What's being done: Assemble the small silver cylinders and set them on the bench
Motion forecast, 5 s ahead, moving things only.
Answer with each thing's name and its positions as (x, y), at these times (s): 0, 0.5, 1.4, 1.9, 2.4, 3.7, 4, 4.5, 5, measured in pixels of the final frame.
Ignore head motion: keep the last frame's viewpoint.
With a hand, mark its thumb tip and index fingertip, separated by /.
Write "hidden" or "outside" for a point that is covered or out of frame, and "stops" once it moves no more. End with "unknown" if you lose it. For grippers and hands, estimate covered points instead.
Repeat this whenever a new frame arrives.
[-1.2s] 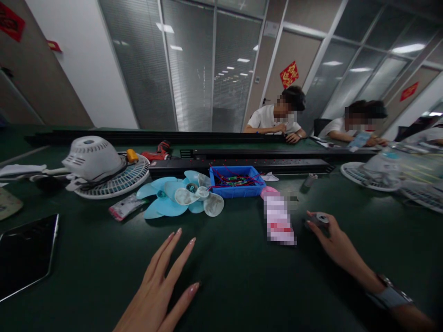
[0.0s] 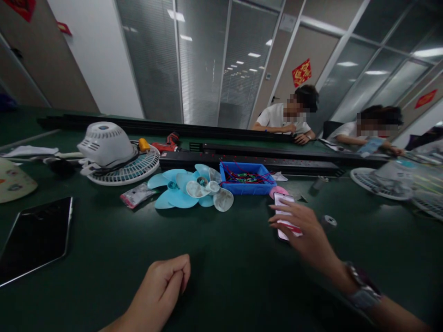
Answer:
small silver cylinder: (327, 224) (327, 224) (327, 224) (336, 229) (333, 229) (228, 269) (228, 273) (225, 290) (223, 288)
left hand: (137, 270)/(134, 294) (137, 269)/(133, 293) (136, 267)/(133, 294) (137, 269)/(134, 295) (138, 269)/(137, 295) (174, 311)/(199, 279) (177, 304)/(201, 279) (176, 299)/(178, 296) (167, 296)/(170, 307)
right hand: (231, 226)/(225, 223) (286, 217)/(284, 215) (290, 220)/(290, 221) (275, 225)/(285, 222) (271, 229)/(279, 214) (180, 293)/(175, 246) (180, 292)/(173, 247) (175, 312)/(167, 264) (174, 313)/(169, 268)

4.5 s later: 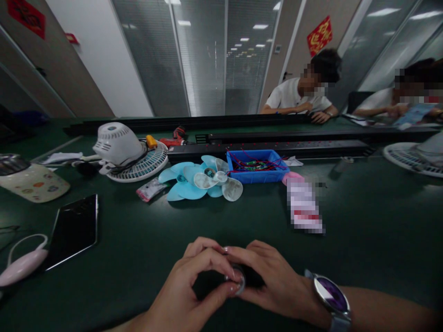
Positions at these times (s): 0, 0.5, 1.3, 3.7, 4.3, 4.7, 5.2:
small silver cylinder: (234, 280) (231, 277) (236, 268) (228, 269) (245, 282) (382, 214) (410, 226)
tiny dark metal part: hidden hidden (211, 258) (219, 249) stops
pink wireless earbud: hidden hidden hidden hidden (114, 289) outside outside
left hand: (187, 284)/(189, 282) (178, 281)/(180, 292) (161, 259)/(157, 255) unknown
right hand: (188, 295)/(177, 251) (186, 296)/(179, 255) (187, 293)/(178, 255) (189, 277)/(181, 250) (187, 283)/(179, 251) (273, 210)/(276, 191) (290, 216)/(303, 193)

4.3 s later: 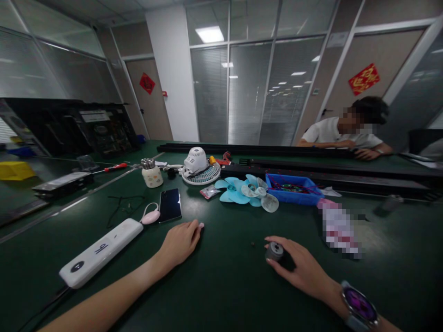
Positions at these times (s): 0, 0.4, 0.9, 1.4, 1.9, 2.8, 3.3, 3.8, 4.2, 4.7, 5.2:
small silver cylinder: (274, 252) (400, 235) (440, 255) (432, 257) (432, 257) (432, 257) (432, 257) (433, 248) (307, 266) (311, 268) (320, 273)
tiny dark metal part: (253, 243) (253, 243) (253, 243) (255, 256) (294, 238) hidden hidden hidden hidden hidden hidden
pink wireless earbud: (201, 225) (216, 235) stops
left hand: (155, 228)/(152, 233) (170, 240)/(163, 247) (187, 220)/(176, 236) (188, 218)/(176, 234) (185, 215)/(175, 232) (185, 216)/(180, 229) (186, 216)/(180, 231) (186, 215)/(177, 232) (192, 219)/(187, 227) (247, 259)/(250, 254) (247, 245)/(248, 246)
right hand: (228, 263)/(222, 240) (306, 227)/(311, 215) (325, 238)/(340, 222) (206, 250)/(203, 245) (245, 232)/(238, 228) (362, 235)/(353, 231) (359, 232)/(351, 230) (318, 236)/(319, 222) (238, 266)/(232, 244) (236, 266)/(235, 252) (236, 267)/(235, 252)

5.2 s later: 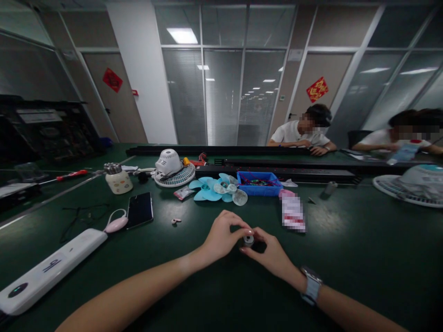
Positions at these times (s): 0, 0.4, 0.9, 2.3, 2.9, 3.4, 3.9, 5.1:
small silver cylinder: (248, 240) (244, 243) (248, 246) (359, 237) (359, 237) (359, 237) (359, 237) (365, 226)
tiny dark metal part: hidden (224, 246) (231, 254) (231, 254) (338, 220) hidden hidden hidden
left hand: (204, 229)/(205, 230) (179, 244)/(180, 244) (184, 252)/(183, 243) (166, 226)/(168, 227) (169, 228)/(169, 228) (168, 228)/(168, 228) (166, 226)/(166, 225) (146, 214)/(141, 204)
right hand: (197, 251)/(198, 239) (197, 253)/(198, 237) (197, 254)/(197, 237) (183, 259)/(181, 243) (272, 216)/(269, 213) (306, 218)/(306, 217) (305, 219)/(304, 217) (291, 217)/(301, 214)

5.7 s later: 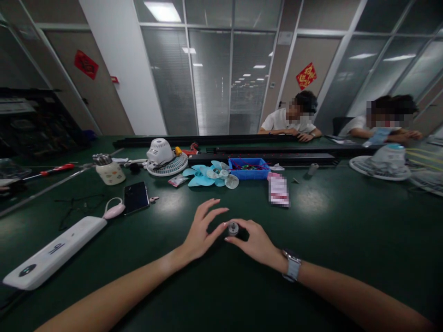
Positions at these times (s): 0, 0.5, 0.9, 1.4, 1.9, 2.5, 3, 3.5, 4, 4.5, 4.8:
small silver cylinder: (233, 230) (229, 227) (230, 227) (239, 225) (327, 194) (313, 195) (313, 195) (313, 195) (313, 195) (317, 195) (259, 202)
tiny dark metal part: (234, 226) (226, 229) (221, 231) (219, 231) (219, 231) (219, 231) (216, 233) hidden hidden hidden hidden
left hand: (177, 221)/(181, 208) (186, 222)/(190, 218) (174, 231)/(176, 228) (166, 215)/(172, 215) (167, 213)/(169, 218) (162, 210)/(161, 209) (162, 211)/(162, 209) (162, 211)/(161, 209) stops
right hand: (182, 239)/(180, 225) (181, 238)/(181, 226) (181, 239)/(180, 222) (190, 230)/(188, 216) (268, 192)/(272, 191) (228, 202)/(226, 185) (175, 236)/(173, 230) (278, 183)/(278, 183) (280, 187)/(280, 187) (267, 193)/(274, 189) (217, 209)/(218, 200)

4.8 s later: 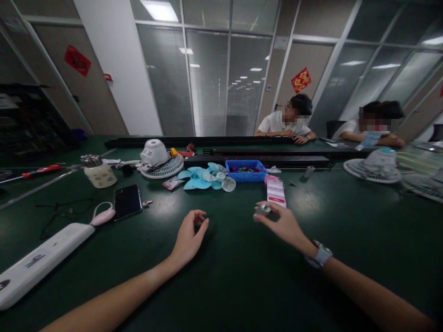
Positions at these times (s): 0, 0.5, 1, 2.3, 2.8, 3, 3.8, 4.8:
small silver cylinder: (262, 212) (225, 241) (223, 239) (334, 202) (331, 204) (331, 204) (331, 204) (303, 200)
left hand: (162, 220)/(160, 215) (180, 236)/(185, 231) (177, 228)/(180, 231) (161, 221)/(165, 220) (155, 218)/(155, 214) (155, 218)/(155, 215) (157, 218)/(156, 215) (160, 219)/(157, 215)
right hand: (216, 216)/(216, 205) (173, 253)/(170, 235) (172, 253)/(171, 239) (272, 197)/(277, 197) (192, 222)/(189, 206) (164, 242)/(163, 227) (282, 189)/(281, 189) (245, 201)/(246, 195)

